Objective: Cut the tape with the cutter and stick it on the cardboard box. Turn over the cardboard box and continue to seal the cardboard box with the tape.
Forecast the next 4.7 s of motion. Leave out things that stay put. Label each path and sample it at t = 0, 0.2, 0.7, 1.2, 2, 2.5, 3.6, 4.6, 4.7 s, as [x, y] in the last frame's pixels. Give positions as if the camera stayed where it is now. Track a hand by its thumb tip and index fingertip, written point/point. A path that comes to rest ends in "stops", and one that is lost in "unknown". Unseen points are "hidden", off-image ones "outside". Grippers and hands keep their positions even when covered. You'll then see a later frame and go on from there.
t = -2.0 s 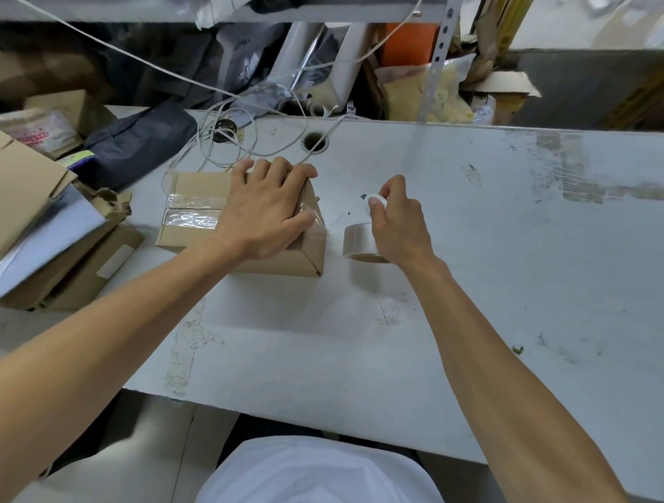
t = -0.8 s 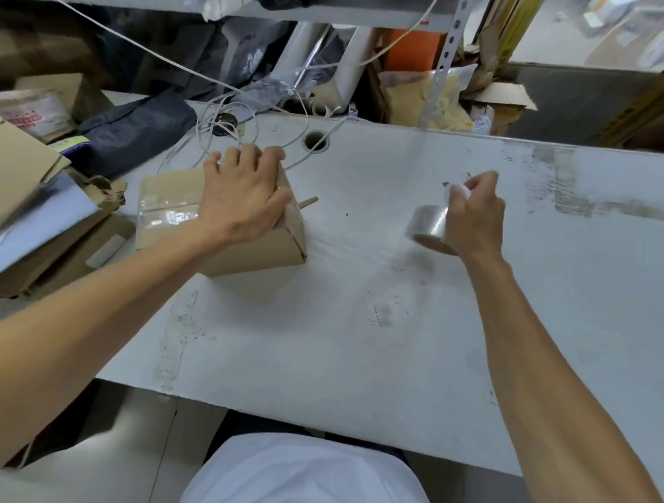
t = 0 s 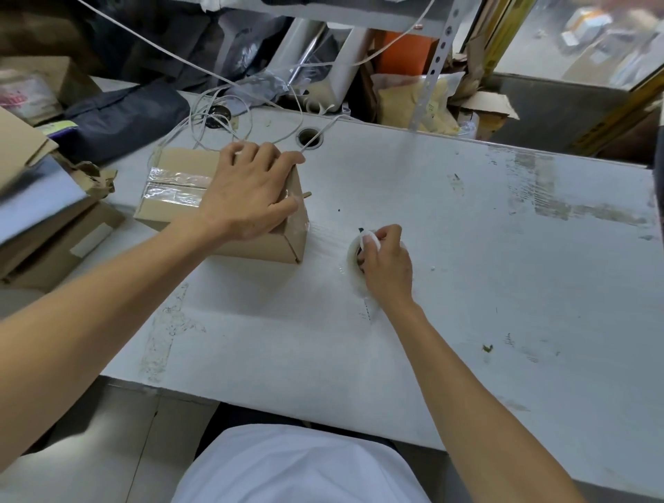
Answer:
small brown cardboard box: [222, 205] [222, 210] [235, 236] [228, 260] [253, 309] [246, 310] stops
roll of clear packing tape: [366, 263] [374, 262] [375, 262] [375, 262] [375, 262] [371, 261] [361, 200] [336, 233] [336, 242]
small white oval cutter: [369, 241] [393, 244] [424, 285] [406, 295] stops
left hand: [293, 195]/[294, 160] [294, 205]/[296, 168] [317, 236]/[320, 195] [314, 228]/[311, 192] [241, 248]/[258, 225] [238, 247]/[256, 217] [264, 221]/[270, 181] [234, 200]/[239, 191] [235, 202]/[239, 193]
right hand: [368, 233]/[376, 239] [396, 238]/[398, 242] [413, 280]/[428, 275] [291, 261]/[302, 256] [284, 220]/[273, 232] [377, 286]/[373, 274] [358, 242]/[361, 223] [331, 207]/[342, 228] [330, 202]/[345, 233]

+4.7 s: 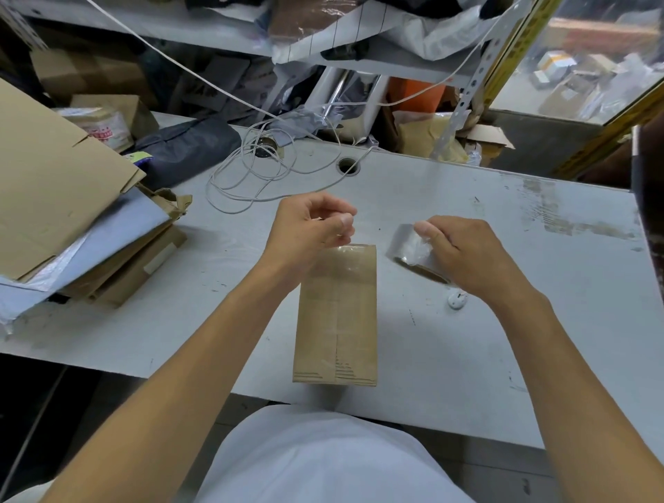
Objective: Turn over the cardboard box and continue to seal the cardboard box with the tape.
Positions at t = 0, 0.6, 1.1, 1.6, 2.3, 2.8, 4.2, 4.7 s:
small brown cardboard box: [336, 314] [336, 314] [336, 314] [336, 314] [336, 314] [336, 314] [328, 313] [320, 317]
roll of clear packing tape: [421, 254] [426, 268] [426, 265] [428, 268] [412, 256] [412, 259] [402, 275] [413, 284]
left hand: [344, 223]/[350, 216] [343, 228]/[348, 221] [352, 230]/[358, 224] [346, 236]/[351, 228] [312, 238]/[315, 230] [289, 238]/[292, 232] [330, 265]/[305, 234] [370, 270]/[309, 230]
right hand: [419, 223]/[426, 247] [436, 217]/[434, 213] [441, 213]/[443, 224] [443, 211]/[439, 184] [384, 266]/[395, 236] [374, 236]/[409, 250] [399, 262]/[398, 272] [379, 282]/[381, 282]

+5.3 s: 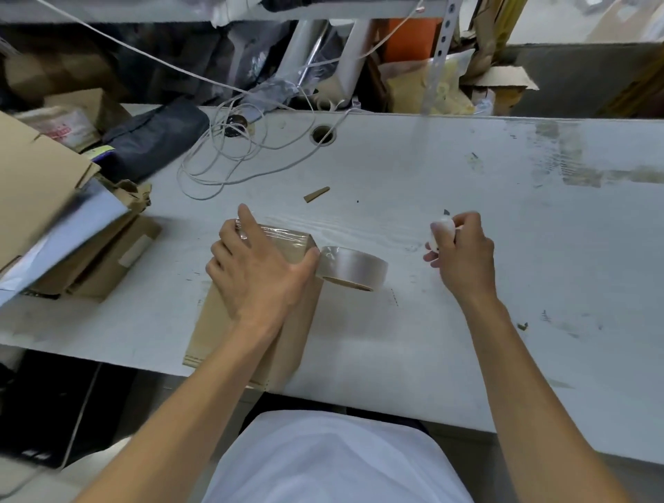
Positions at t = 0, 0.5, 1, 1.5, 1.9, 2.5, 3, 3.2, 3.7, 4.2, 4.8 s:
small brown cardboard box: [257, 308] [255, 308] [255, 308] [258, 306] [259, 305] [257, 306] [261, 309] [267, 308] [269, 324] [259, 341] [268, 335]
roll of clear packing tape: [353, 269] [353, 269] [353, 269] [353, 269] [353, 269] [388, 250] [380, 255] stops
small white oval cutter: [443, 230] [335, 250] [337, 305] [430, 239] stops
left hand: [316, 242]/[238, 205] [317, 237]/[231, 207] [309, 234]/[229, 205] [311, 234]/[230, 205] [311, 234]/[229, 207] [311, 236]/[230, 208] [282, 250]/[242, 208] [263, 247]/[240, 213] [248, 251]/[252, 244] [254, 263]/[255, 263] [263, 258]/[267, 237]
right hand: [440, 224]/[447, 228] [326, 236]/[335, 243] [323, 299]/[330, 303] [436, 238]/[430, 225] [442, 281]/[419, 250] [368, 256]/[380, 260] [358, 245]/[354, 248] [324, 237]/[330, 239] [307, 249]/[307, 243] [296, 267]/[292, 265] [299, 260]/[310, 254]

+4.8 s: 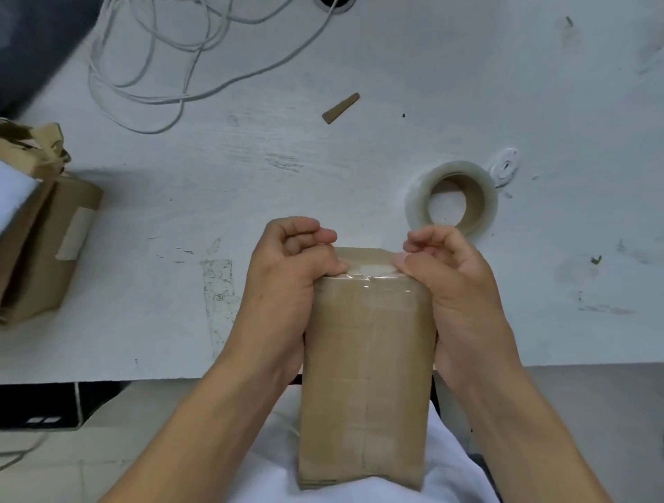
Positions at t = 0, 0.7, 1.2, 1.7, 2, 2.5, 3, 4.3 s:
small brown cardboard box: [367, 371] [368, 369] [367, 374] [357, 359] [333, 357] [352, 294] [342, 266] [390, 324]
roll of clear packing tape: [451, 205] [451, 205] [451, 205] [451, 205] [451, 205] [451, 205] [451, 205] [465, 188]
left hand: [341, 268]/[326, 222] [362, 283]/[346, 223] [360, 287]/[343, 255] [342, 281]/[348, 245] [286, 295]/[314, 205] [284, 292]/[232, 279] [367, 336]/[288, 164] [501, 279]/[499, 217]
right hand: [392, 258]/[407, 246] [385, 284]/[379, 246] [391, 281]/[373, 260] [369, 305]/[376, 218] [306, 356]/[324, 251] [317, 281]/[464, 160] [361, 223]/[413, 135] [487, 307]/[499, 299]

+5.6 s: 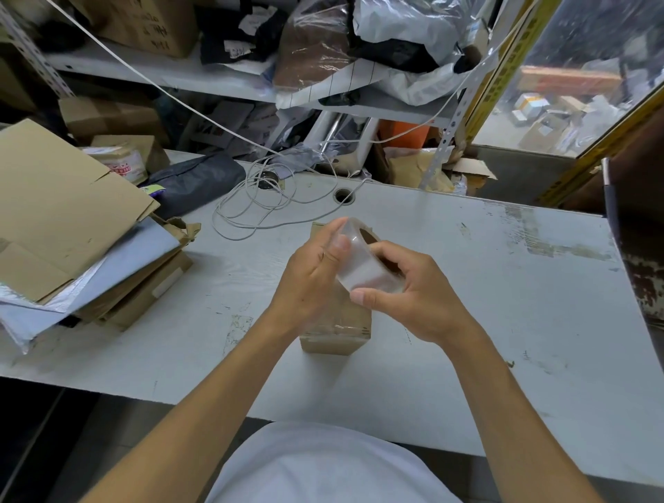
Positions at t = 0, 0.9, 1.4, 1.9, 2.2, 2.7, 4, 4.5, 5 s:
roll of clear packing tape: [367, 261] [363, 255] [357, 245] [364, 251] [365, 259] [368, 252] [363, 249] [357, 237] [359, 246]
left hand: [350, 232]/[353, 222] [378, 276]/[345, 224] [351, 265]/[346, 242] [341, 258]/[336, 227] [337, 246]/[337, 232] [340, 247]/[335, 227] [337, 250]/[335, 227] [315, 238]/[318, 228] [311, 241]/[314, 245]
right hand: [349, 293]/[352, 267] [374, 245]/[357, 258] [354, 255]/[348, 252] [356, 280]/[342, 253] [357, 252]/[354, 255] [355, 276]/[354, 252] [348, 275]/[347, 252] [346, 265]/[345, 241] [349, 277]/[347, 251]

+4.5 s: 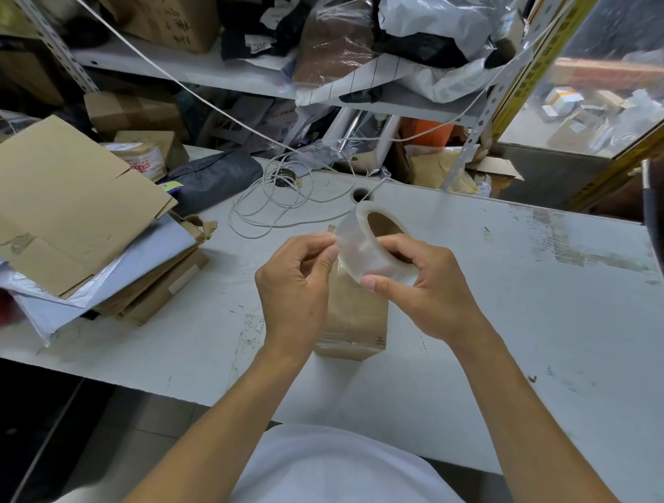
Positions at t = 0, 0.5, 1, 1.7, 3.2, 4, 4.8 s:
left hand: [332, 246]/[335, 236] [328, 248]/[330, 253] [360, 249]/[349, 232] [354, 245]/[342, 233] [331, 239]/[333, 245] [346, 238]/[347, 237] [335, 243]/[343, 251]
right hand: [363, 277]/[363, 250] [366, 288]/[365, 261] [370, 279]/[370, 252] [363, 273]/[367, 250] [366, 280]/[369, 252] [373, 274]/[376, 247] [374, 279]/[377, 247]

